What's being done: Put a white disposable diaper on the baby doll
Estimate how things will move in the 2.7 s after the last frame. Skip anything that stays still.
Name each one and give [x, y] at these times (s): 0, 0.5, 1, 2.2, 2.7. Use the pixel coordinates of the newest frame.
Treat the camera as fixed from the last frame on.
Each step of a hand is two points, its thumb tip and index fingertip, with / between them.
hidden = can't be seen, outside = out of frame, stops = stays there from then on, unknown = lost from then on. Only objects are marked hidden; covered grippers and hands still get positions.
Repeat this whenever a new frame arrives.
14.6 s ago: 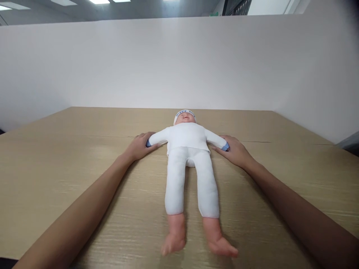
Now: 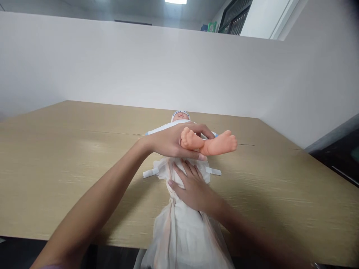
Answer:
baby doll in white outfit: [183, 130] [187, 133] [187, 132] [186, 130] [185, 140]
white disposable diaper: [185, 211] [182, 192] [180, 175] [184, 177] [184, 177]
left hand: [205, 162]/[215, 146] [204, 154]/[210, 140] [203, 157]/[208, 140] [200, 168]/[208, 152] [168, 185]/[175, 170]

